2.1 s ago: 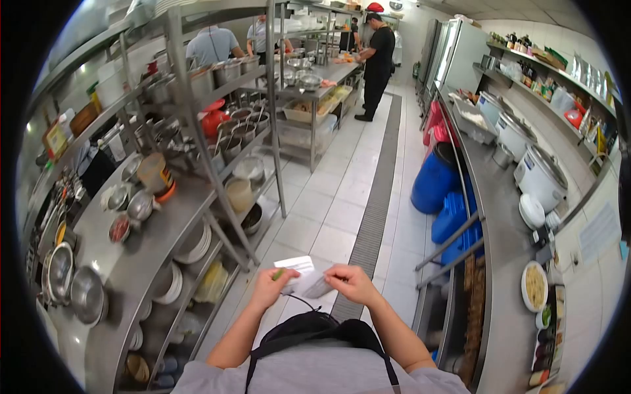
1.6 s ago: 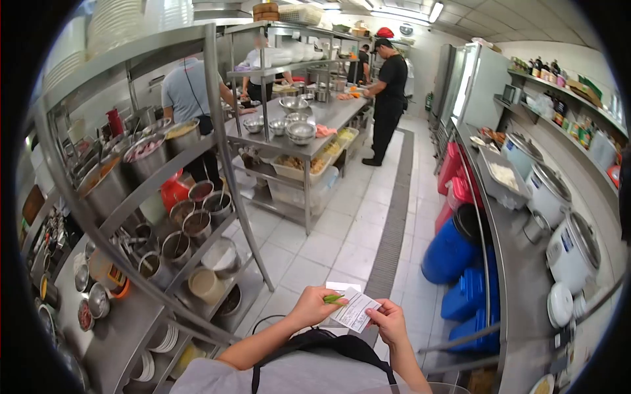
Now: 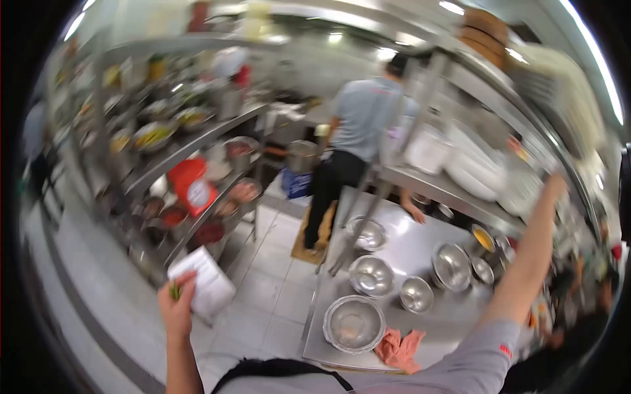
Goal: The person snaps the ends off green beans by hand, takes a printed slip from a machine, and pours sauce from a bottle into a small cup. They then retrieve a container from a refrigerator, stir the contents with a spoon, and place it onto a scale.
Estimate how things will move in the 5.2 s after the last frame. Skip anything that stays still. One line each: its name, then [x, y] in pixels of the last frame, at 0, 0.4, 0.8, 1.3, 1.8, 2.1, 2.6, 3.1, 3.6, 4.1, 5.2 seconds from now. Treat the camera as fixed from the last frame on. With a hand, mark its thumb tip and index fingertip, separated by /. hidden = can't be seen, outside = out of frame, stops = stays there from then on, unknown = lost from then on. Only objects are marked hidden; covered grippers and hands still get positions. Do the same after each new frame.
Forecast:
white printed order slip: [202, 283] [82, 306] hidden hidden hidden hidden hidden hidden hidden hidden hidden
small bunch of green beans: [175, 291] [72, 309] hidden hidden hidden hidden hidden hidden hidden hidden hidden
left hand: [191, 281]/[192, 271] [81, 297]/[82, 287] unknown
right hand: [555, 169]/[560, 173] [446, 92]/[447, 86] [85, 287]/[85, 287] [41, 264]/[42, 266] unknown

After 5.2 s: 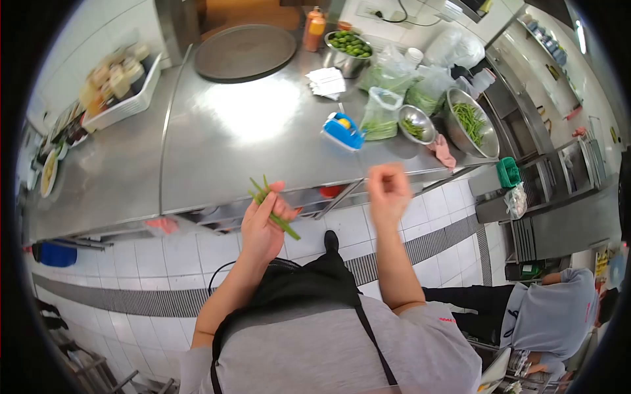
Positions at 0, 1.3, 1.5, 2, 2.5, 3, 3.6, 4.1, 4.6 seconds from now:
small bunch of green beans: [271, 210] hidden hidden [424, 122] [421, 124] stops
left hand: [268, 190]/[279, 183] [394, 115]/[390, 112] [419, 100]/[406, 108] [425, 122]/[426, 114] [421, 125]/[421, 121] [418, 120]/[416, 117] [404, 99]/[404, 86] [403, 105]/[403, 95] [405, 105]/[405, 97]
right hand: [370, 169]/[373, 171] [429, 37]/[426, 37] [406, 52]/[408, 48] [410, 55]/[409, 50] [410, 48]/[414, 45] [404, 41]/[405, 37] [396, 43]/[393, 38] [404, 55]/[410, 48] [412, 54]/[411, 51]

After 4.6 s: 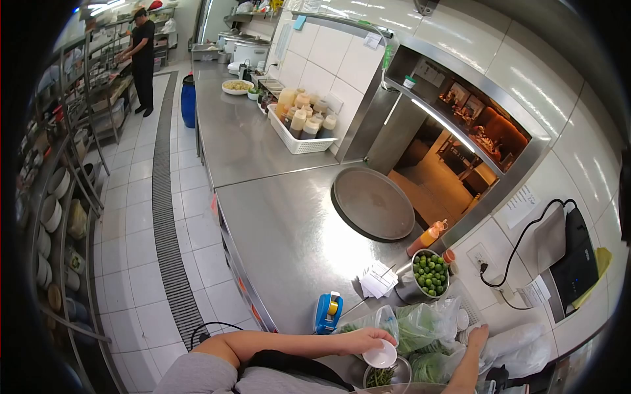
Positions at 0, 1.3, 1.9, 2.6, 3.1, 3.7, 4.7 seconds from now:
small white sauce cup: [380, 354] [374, 348] [285, 268] [253, 160] [261, 146] stops
small white sauce cup: [474, 333] [466, 292] [294, 260] [265, 160] [282, 166] stops
squeeze bottle of brown sauce: hidden hidden hidden hidden [283, 82] [298, 92] [288, 144]
left hand: [382, 345]/[396, 343] [367, 345]/[387, 339] [269, 265]/[282, 250] [163, 166]/[168, 167] [196, 129]/[201, 128] [191, 114]/[195, 114] [211, 125]/[214, 126]
right hand: [477, 328]/[480, 325] [467, 298]/[468, 291] [280, 278]/[276, 270] [249, 165]/[253, 163] [276, 116]/[280, 116] [294, 86]/[309, 86] [288, 152]/[297, 139]

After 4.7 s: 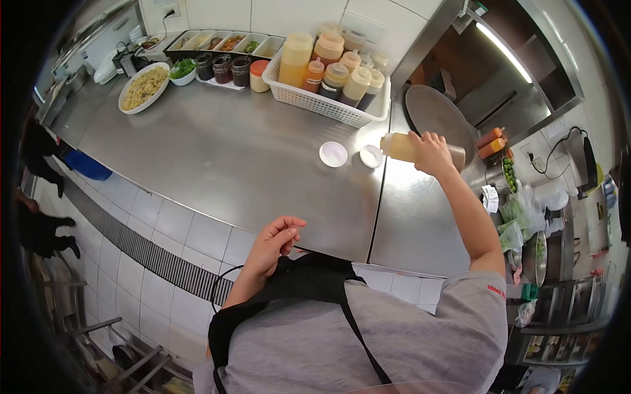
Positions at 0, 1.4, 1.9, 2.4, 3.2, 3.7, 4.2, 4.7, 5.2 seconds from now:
small white sauce cup: [371, 157] [371, 157] [371, 157] [371, 157] [371, 157] [376, 146] [391, 118] stops
squeeze bottle of brown sauce: [419, 151] [415, 163] outside [300, 22] [310, 30] stops
left hand: [294, 227]/[303, 223] [315, 229]/[318, 233] [274, 233]/[280, 231] [228, 247]/[232, 243] [297, 212]/[301, 210] [304, 184]/[305, 180] [304, 181]/[305, 178] [302, 182]/[303, 179] [274, 197]/[275, 191]
right hand: [419, 158]/[416, 133] [426, 176]/[426, 157] outside [296, 27]/[316, 11] [378, 180]/[404, 155] [372, 153]/[400, 136] [372, 137]/[394, 130] [316, 167]/[335, 136] [295, 181]/[307, 154]

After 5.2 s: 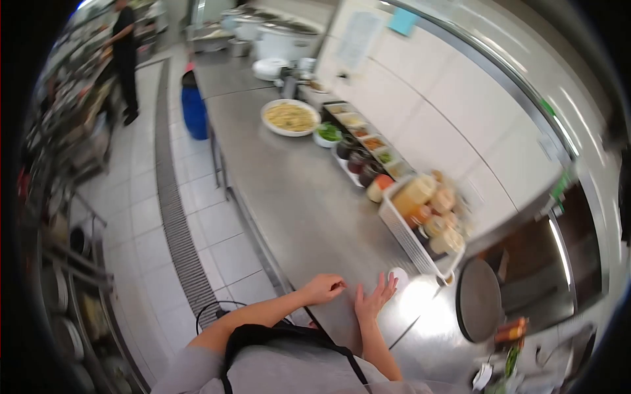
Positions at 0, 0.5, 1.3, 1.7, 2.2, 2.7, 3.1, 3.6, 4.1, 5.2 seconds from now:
glass refrigerator door: hidden hidden hidden hidden hidden [178, 6] [178, 6] [178, 6] [178, 6] [202, 2]
left hand: [338, 284]/[341, 281] [167, 204]/[170, 203] [153, 103]/[156, 103] [126, 91]/[128, 91] [119, 66]/[120, 66] [106, 63]/[106, 64] [112, 50]/[112, 50] [118, 43]/[119, 43] [131, 31]/[131, 31] [164, 17]/[164, 17]
right hand: [360, 284]/[383, 272] [257, 199]/[270, 187] [223, 118]/[231, 111] [166, 86]/[168, 80] [158, 82]/[159, 86] [145, 11]/[143, 15] [130, 14]/[133, 14] [135, 19]/[135, 20] [148, 25]/[149, 25] [199, 2]/[202, 5]

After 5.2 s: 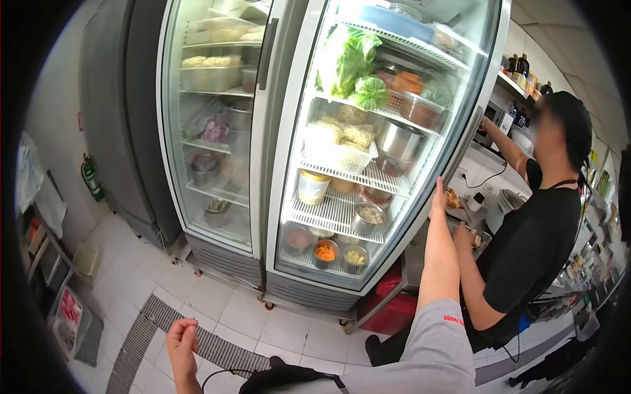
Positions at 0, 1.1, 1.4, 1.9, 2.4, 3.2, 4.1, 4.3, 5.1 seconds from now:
glass refrigerator door: [375, 148] [224, 146] [112, 141] [201, 102] [213, 83] [204, 133] [202, 158] [186, 173] [329, 295]
clear plastic tub of white sauce: [402, 12] [402, 12] [402, 12] [402, 12] [398, 9] [440, 21] [458, 255] [461, 287] [487, 379]
left hand: [191, 324]/[194, 323] [232, 358]/[228, 305] [162, 286]/[129, 258] [115, 233]/[108, 232] [114, 229]/[111, 231] [115, 231]/[113, 228] [129, 270]/[134, 246] [122, 269]/[133, 245] [254, 329]/[222, 307]
right hand: [439, 176]/[441, 186] [296, 363]/[306, 352] [357, 201]/[360, 197] [426, 17]/[433, 19] [400, 9]/[412, 10] [468, 2]/[474, 21] [495, 295]/[493, 273] [487, 330]/[491, 307] [517, 388]/[517, 383]

